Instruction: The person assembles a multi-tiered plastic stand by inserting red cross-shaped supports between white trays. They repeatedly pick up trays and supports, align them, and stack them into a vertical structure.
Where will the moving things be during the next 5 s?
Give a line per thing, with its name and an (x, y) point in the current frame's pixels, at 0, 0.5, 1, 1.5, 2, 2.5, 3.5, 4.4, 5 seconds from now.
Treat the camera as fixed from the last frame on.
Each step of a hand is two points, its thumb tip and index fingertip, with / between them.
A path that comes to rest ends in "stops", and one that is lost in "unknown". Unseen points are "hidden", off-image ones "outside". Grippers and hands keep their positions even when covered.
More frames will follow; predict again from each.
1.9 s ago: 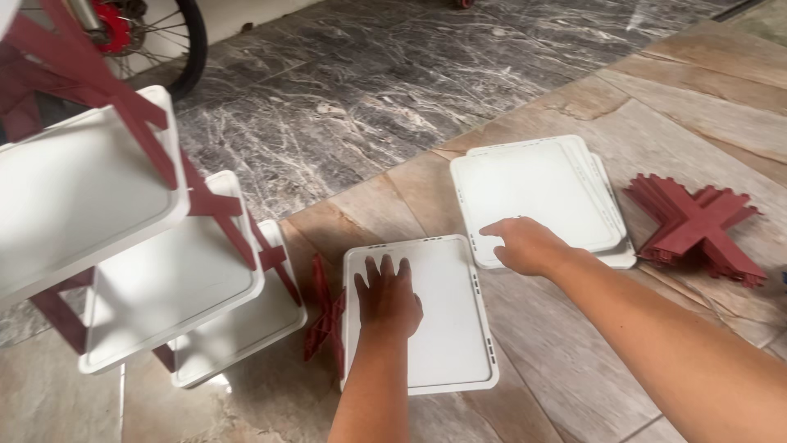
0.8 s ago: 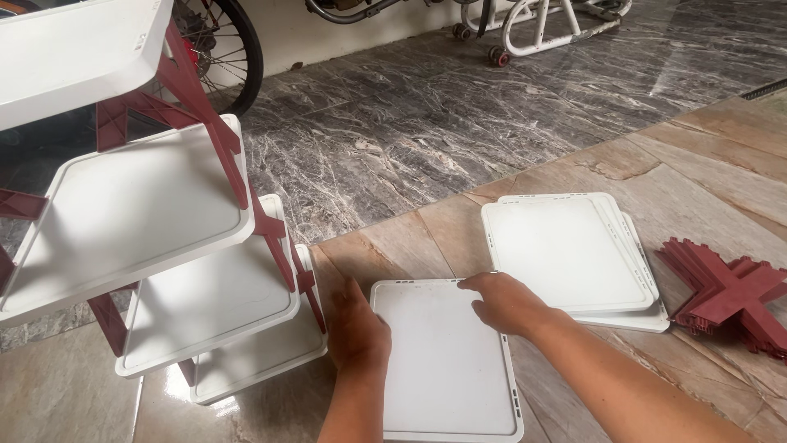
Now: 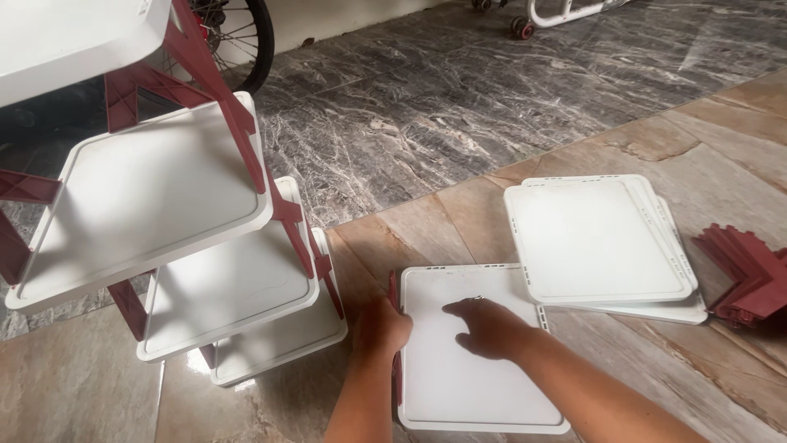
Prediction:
red cross-shaped support: (395, 338) (397, 334) (402, 335) (402, 334) (401, 334) (392, 339) (398, 321) (423, 271) (477, 263)
left hand: (399, 318)/(393, 310) (404, 323)/(393, 313) (408, 322)/(401, 314) (407, 324)/(402, 316) (408, 321)/(399, 316) (394, 330)/(392, 324) (405, 311)/(397, 299) (424, 288)/(417, 278) (490, 287)/(480, 264)
right hand: (464, 336)/(448, 309) (421, 380)/(418, 321) (416, 393)/(408, 343) (416, 392)/(406, 341) (415, 393)/(403, 343) (408, 397)/(399, 343) (394, 408)/(399, 341) (495, 245)/(470, 265) (516, 298)/(502, 281)

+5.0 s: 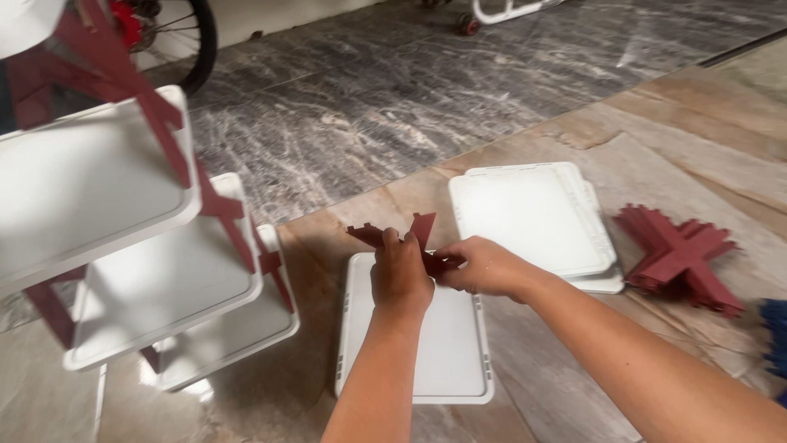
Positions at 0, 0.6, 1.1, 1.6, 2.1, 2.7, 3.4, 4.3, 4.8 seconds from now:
red cross-shaped support: (408, 250) (570, 230) (647, 252) (705, 256) (718, 251) (693, 249) stops
white plastic tray: (416, 326) (416, 326) (416, 326) (416, 326) (416, 326) (416, 326) (416, 326) (397, 294) (455, 254)
left hand: (422, 273)/(413, 251) (550, 277)/(532, 239) (595, 300)/(576, 260) (645, 328)/(628, 286) (611, 325)/(597, 287) (516, 311)/(503, 284) (399, 329)/(391, 300) (332, 313)/(318, 315) (391, 275)/(388, 260)
right hand: (442, 280)/(431, 266) (583, 273)/(582, 251) (665, 288)/(665, 260) (714, 295)/(726, 265) (678, 275)/(677, 246) (558, 279)/(551, 272) (489, 318)/(478, 302) (456, 292)/(438, 268) (524, 266)/(511, 242)

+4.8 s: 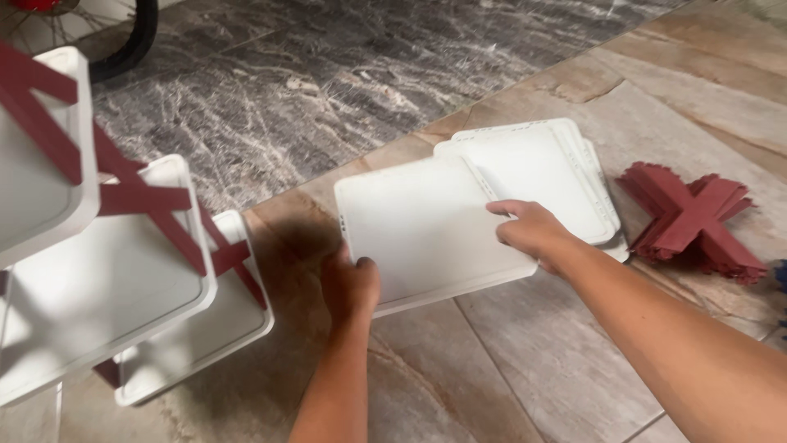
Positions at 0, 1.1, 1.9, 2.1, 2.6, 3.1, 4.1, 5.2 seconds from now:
white plastic tray: (430, 230) (535, 181) (528, 188) stops
white and red tiered stand: (98, 283) (98, 283) (98, 283) (98, 283) (63, 313) (131, 301) (316, 276) (308, 230)
left hand: (359, 260)/(356, 242) (502, 256)/(477, 222) (458, 262)/(442, 237) (412, 264)/(394, 239) (297, 279)/(249, 281) (327, 264)/(298, 271) (452, 319)/(431, 282) (311, 158)/(287, 141)
right hand: (507, 239)/(492, 212) (575, 236)/(575, 208) (531, 266)/(518, 232) (490, 274)/(476, 241) (392, 288)/(376, 258) (328, 258)/(325, 235) (420, 203)/(434, 206) (434, 173)/(442, 192)

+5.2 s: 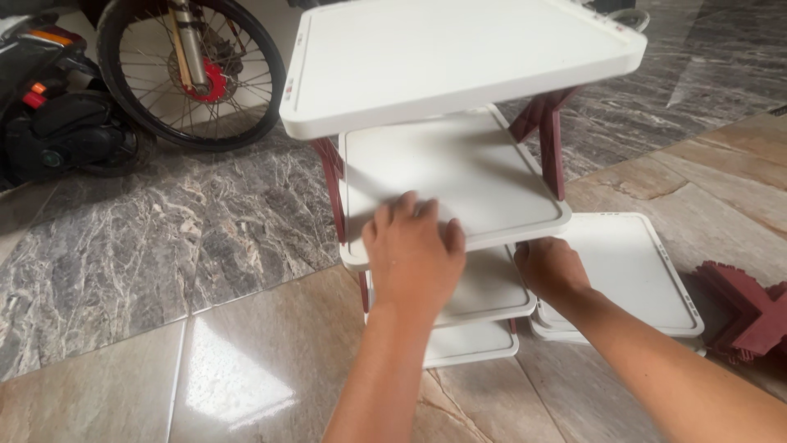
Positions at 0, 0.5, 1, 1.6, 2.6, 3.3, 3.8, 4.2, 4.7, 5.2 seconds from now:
white plastic tray: (455, 52) (448, 61) (448, 61) (448, 61) (452, 69) (463, 63) (454, 59) (424, 77) (426, 70) (419, 55)
white and red tiered stand: (443, 277) (454, 288) (454, 288) (454, 288) (452, 289) (474, 288) (462, 296) (440, 289) (443, 299) (444, 303)
left hand: (455, 223)/(434, 208) (458, 223)/(426, 213) (463, 230)/(427, 213) (457, 238)/(423, 215) (335, 156)/(336, 149) (366, 199)/(350, 177) (329, 142)/(305, 98) (329, 149)/(316, 135) (340, 151)/(318, 141) (337, 146)/(325, 148)
right hand: (525, 242)/(529, 259) (565, 235)/(555, 222) outside (441, 178)/(365, 107) (396, 175)/(386, 108) (453, 163)/(387, 101) (458, 160)/(388, 110) (500, 165)/(390, 106) (363, 159)/(349, 121) (382, 120)/(345, 96)

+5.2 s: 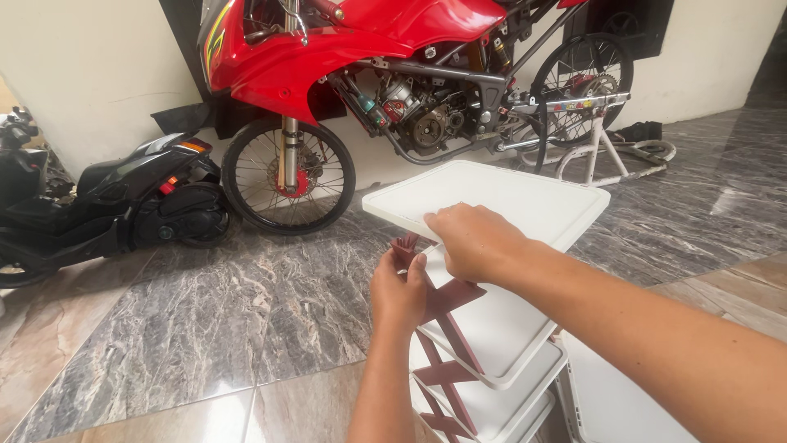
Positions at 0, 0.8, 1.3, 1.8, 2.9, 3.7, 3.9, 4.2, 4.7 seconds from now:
white plastic tray: (486, 209) (488, 204) (463, 212) (455, 220) (412, 225) (406, 224) (400, 224) (397, 226) (414, 230)
white and red tiered stand: (489, 381) (491, 370) (486, 359) (479, 365) (456, 366) (433, 373) (430, 375) (432, 376) (439, 380)
left hand: (421, 256)/(410, 253) (456, 253)/(429, 217) (424, 255)/(420, 227) (372, 258)/(378, 221) (463, 255)/(471, 227) (429, 271)/(451, 242) (419, 275)/(446, 241) (412, 277)/(440, 245) (408, 288)/(446, 251)
right hand: (459, 248)/(434, 228) (457, 244)/(455, 233) (539, 213)/(516, 214) (562, 242)/(524, 206) (506, 276)/(503, 204) (476, 288)/(488, 272) (473, 292)/(482, 281) (493, 285)/(477, 263) (480, 245)/(487, 224)

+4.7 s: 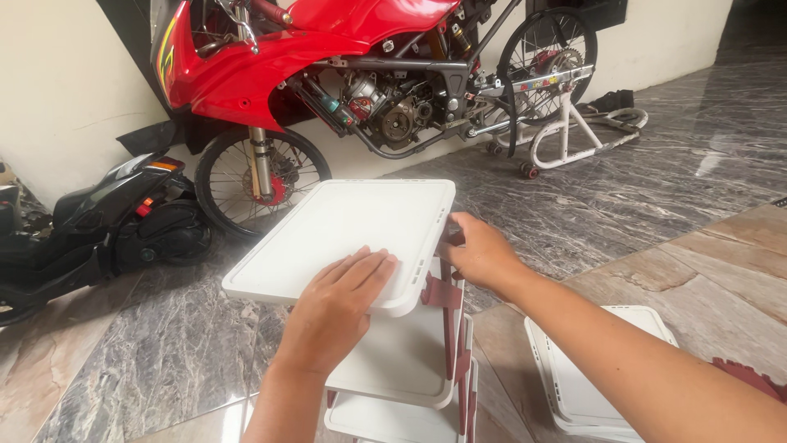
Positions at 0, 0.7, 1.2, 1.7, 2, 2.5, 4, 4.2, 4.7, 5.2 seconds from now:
white plastic tray: (354, 240) (367, 213) (415, 201) (502, 194) (545, 192) (590, 210) (617, 320) (617, 323) (618, 324) (614, 332)
white and red tiered stand: (393, 396) (390, 394) (378, 375) stops
left hand: (356, 301)/(390, 259) (374, 267)/(407, 227) (444, 251)/(466, 213) (455, 205)/(429, 196) (462, 219)/(444, 209) (535, 230)/(502, 215) (558, 352)/(537, 340) (571, 378)/(556, 359) (575, 371)/(566, 354) (568, 366)/(567, 357)
right hand: (434, 245)/(443, 221) (458, 232)/(459, 212) (484, 200)/(479, 178) (580, 191)/(563, 168) (633, 189)/(622, 167) (678, 210)/(672, 192) (707, 325)/(702, 313) (707, 334)/(704, 319) (692, 358)/(686, 333) (680, 365)/(674, 344)

